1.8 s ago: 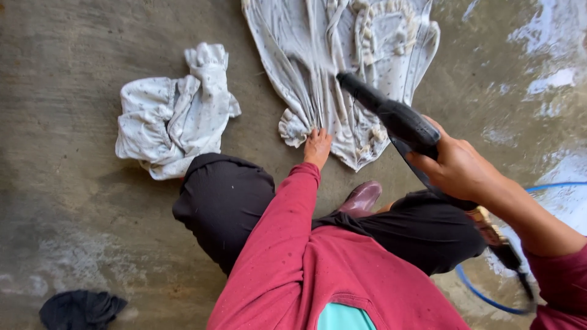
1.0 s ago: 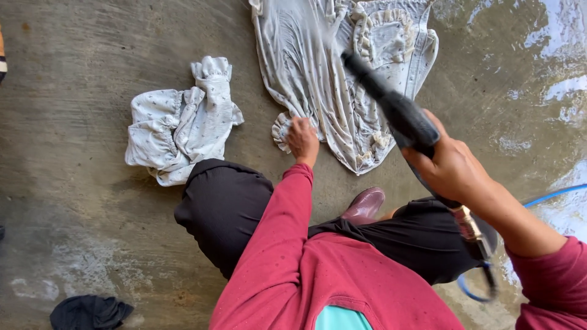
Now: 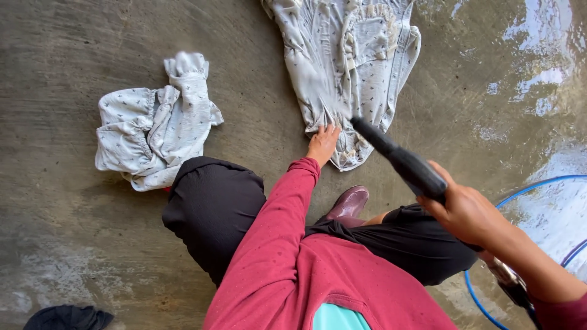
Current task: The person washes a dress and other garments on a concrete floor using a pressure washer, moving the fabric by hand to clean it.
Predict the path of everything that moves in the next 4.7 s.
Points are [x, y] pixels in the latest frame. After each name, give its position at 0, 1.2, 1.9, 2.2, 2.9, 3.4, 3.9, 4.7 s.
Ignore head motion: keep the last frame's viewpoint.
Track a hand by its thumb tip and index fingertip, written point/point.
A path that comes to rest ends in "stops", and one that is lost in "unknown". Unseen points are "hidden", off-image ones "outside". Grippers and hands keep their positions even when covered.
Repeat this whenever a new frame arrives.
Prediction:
white patterned ruffled dress: [347, 72] [337, 77] [339, 67] [342, 62] [337, 39] [334, 40] [330, 37] [326, 39]
black pressure washer gun: [415, 170] [400, 97] [468, 126] [492, 137] [454, 184] [443, 178] [418, 148] [401, 116]
left hand: [330, 136]/[338, 127] [318, 154]/[322, 149] [314, 154]/[326, 150] [328, 126]/[327, 119] [345, 141]/[350, 118] [339, 133]/[347, 120] [338, 128]/[345, 120] [327, 123]/[330, 121]
right hand: [422, 199]/[429, 160] [405, 129]/[405, 86] [456, 158]/[462, 168] [480, 166]/[481, 188] [454, 211]/[464, 177] [447, 203]/[452, 170] [424, 178]/[427, 135] [405, 147]/[414, 102]

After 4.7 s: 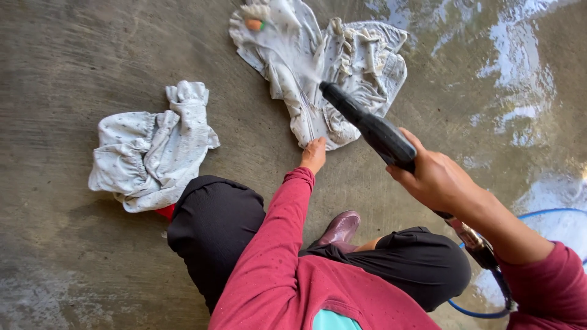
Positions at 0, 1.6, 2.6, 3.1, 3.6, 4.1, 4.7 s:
white patterned ruffled dress: [319, 72] [328, 80] [322, 44] [319, 24] [305, 36] [306, 49] [308, 49]
black pressure washer gun: [387, 142] [475, 213] [478, 177] [462, 194] [409, 201] [431, 164] [440, 143]
left hand: [320, 147]/[323, 146] [311, 128]/[313, 125] unknown
right hand: [391, 170]/[399, 130] [466, 237]/[472, 262] [464, 190]/[460, 191] [449, 215]/[437, 230] [403, 219]/[404, 235] [421, 180]/[426, 188] [440, 156]/[441, 166]

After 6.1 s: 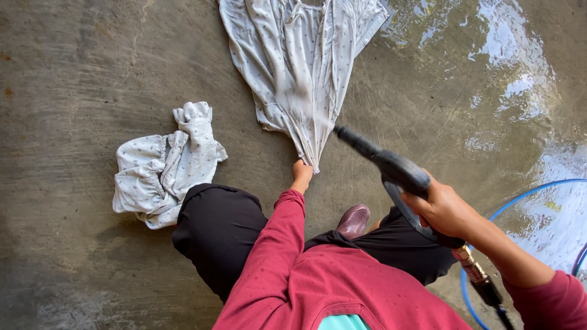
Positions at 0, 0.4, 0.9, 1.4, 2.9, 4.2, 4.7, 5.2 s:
white patterned ruffled dress: [298, 62] [299, 65] [300, 68] [295, 59] [312, 57] [304, 71] stops
black pressure washer gun: [400, 172] [384, 198] [371, 193] [407, 171] [397, 169] [381, 157] [363, 126] [403, 127]
left hand: [309, 168]/[310, 163] [309, 166]/[303, 164] [310, 167]/[306, 162] [307, 140]/[301, 128] [322, 169]/[314, 153] [317, 160]/[313, 151] [322, 177]/[319, 176] [319, 166]/[324, 160]
right hand: [399, 197]/[411, 200] [394, 217]/[390, 191] [381, 213]/[379, 185] [408, 198]/[414, 164] [399, 192]/[403, 164] [386, 177]/[388, 148] [369, 153]/[374, 123] [395, 157]/[405, 147]

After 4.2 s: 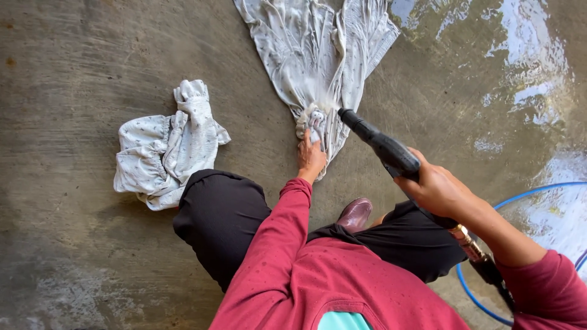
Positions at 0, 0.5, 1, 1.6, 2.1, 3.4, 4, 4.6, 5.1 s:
black pressure washer gun: [394, 156] [378, 123] [420, 126] [453, 155] [432, 181] [410, 194] [404, 200] [398, 181] [397, 178]
left hand: [323, 152]/[320, 143] [327, 170]/[324, 169] [325, 159]/[330, 153] [325, 145]/[326, 145] [313, 126]/[299, 102] [315, 132]/[315, 132] [317, 137]/[316, 139] [321, 141]/[318, 143] [331, 167]/[326, 165]
right hand: [398, 178]/[401, 147] [382, 151]/[389, 119] [409, 157]/[420, 147] [451, 175]/[459, 193] [430, 207]/[433, 182] [413, 216]/[416, 185] [409, 223]/[411, 192] [401, 203]/[403, 172] [400, 202]/[402, 170]

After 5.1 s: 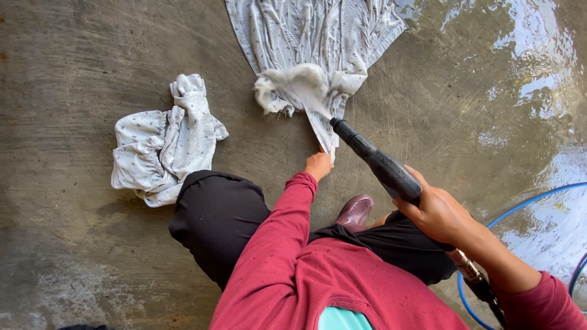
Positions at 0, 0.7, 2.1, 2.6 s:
white patterned ruffled dress: [314, 53] [315, 63] [318, 64] [320, 41]
black pressure washer gun: [394, 176] [399, 189] [438, 174] [448, 175]
left hand: [330, 163]/[325, 161] [334, 172]/[329, 169] [327, 202]/[324, 200] [256, 57]/[258, 59]
right hand: [397, 201]/[400, 167] [406, 212]/[407, 181] [435, 201]/[441, 178] [439, 194]/[443, 215]

